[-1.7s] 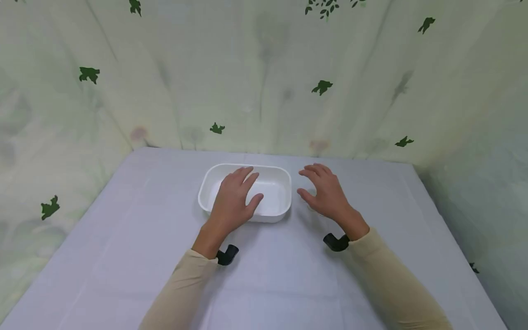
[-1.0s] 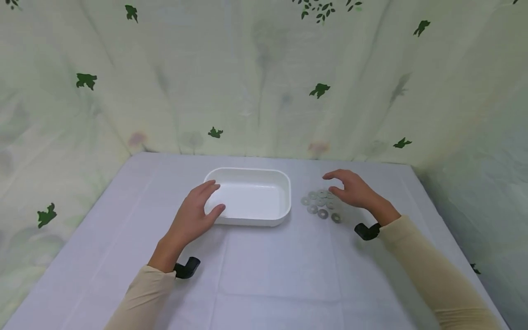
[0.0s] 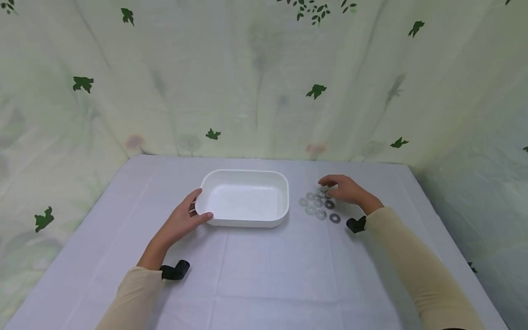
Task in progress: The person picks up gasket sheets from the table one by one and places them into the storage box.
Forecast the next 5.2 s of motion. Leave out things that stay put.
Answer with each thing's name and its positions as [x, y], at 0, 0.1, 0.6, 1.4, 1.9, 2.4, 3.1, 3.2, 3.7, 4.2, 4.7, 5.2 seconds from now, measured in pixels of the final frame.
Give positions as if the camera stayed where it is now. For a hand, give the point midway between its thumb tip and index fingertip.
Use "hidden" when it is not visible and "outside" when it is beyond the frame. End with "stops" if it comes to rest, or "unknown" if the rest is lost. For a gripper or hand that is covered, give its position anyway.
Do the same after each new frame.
silver metal ring gasket: [320, 192] [320, 192] [320, 193] [320, 186] [314, 175] [280, 171] [242, 186] [243, 186] [242, 186] [244, 189] stops
right hand: [315, 188] [315, 189] [312, 194] [314, 187] [306, 177] [272, 174] [236, 187] [236, 187] [235, 188] [237, 190] stops

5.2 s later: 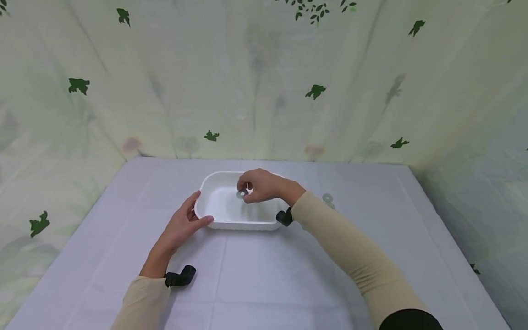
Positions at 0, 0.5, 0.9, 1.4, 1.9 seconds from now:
silver metal ring gasket: [243, 194] [245, 214] stops
right hand: [235, 195] [256, 182] [297, 179] [320, 191] [322, 194]

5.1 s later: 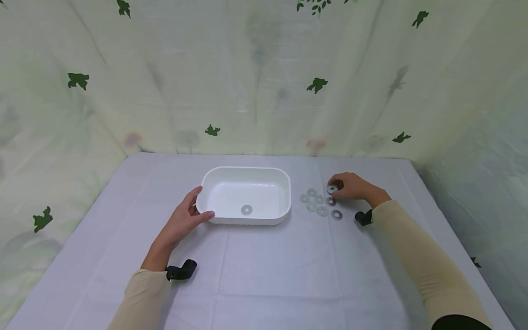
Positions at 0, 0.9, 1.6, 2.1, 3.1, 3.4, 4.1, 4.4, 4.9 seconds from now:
silver metal ring gasket: [332, 190] [302, 170] [269, 171] [253, 176] [245, 195] stops
right hand: [323, 190] [292, 172] [259, 174] [242, 179] [254, 166] [287, 173] [329, 197] [334, 202] [326, 200]

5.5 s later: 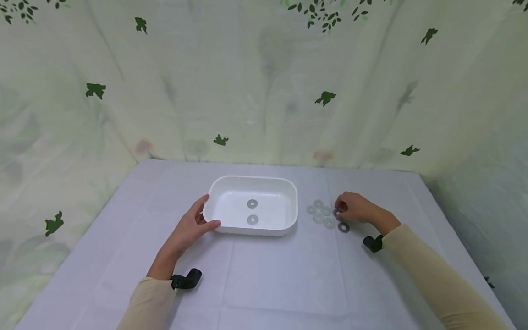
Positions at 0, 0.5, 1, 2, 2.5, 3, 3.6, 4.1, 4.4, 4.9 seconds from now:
silver metal ring gasket: [337, 213] [338, 212] [339, 211] [335, 195] [323, 185] [307, 179] [286, 178] [271, 183] [266, 186] [265, 187]
right hand: [329, 213] [330, 212] [329, 213] [325, 197] [314, 186] [298, 181] [277, 180] [260, 185] [256, 188] [255, 187]

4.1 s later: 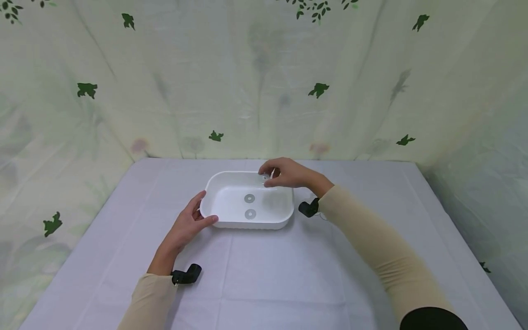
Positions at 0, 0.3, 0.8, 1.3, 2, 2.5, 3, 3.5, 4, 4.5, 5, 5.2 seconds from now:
silver metal ring gasket: [266, 178] [261, 180] [260, 182] [262, 195] stops
silver metal ring gasket: [340, 219] [340, 219] [340, 219] [340, 219] [340, 219] [340, 219] [341, 218] [342, 217] [341, 218] [340, 217] [338, 202] [336, 190]
right hand: [255, 180] [251, 183] [250, 182] [270, 177] [324, 196] [331, 210] [330, 218] [331, 219] [332, 219] [331, 218] [329, 202] [326, 192]

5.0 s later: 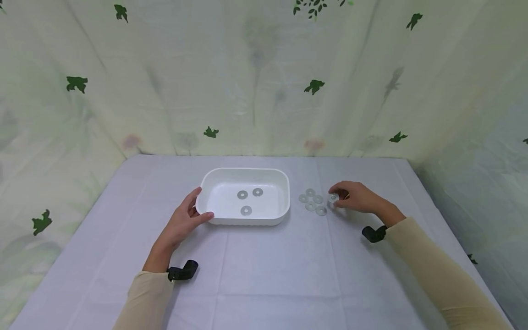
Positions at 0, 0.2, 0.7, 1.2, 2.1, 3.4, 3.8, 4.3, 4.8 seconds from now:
silver metal ring gasket: [333, 198] [331, 187] [320, 172] [305, 162] [278, 168] [259, 201] stops
right hand: [325, 199] [322, 188] [312, 174] [297, 164] [270, 169] [251, 189] [271, 179] [295, 181] [301, 185]

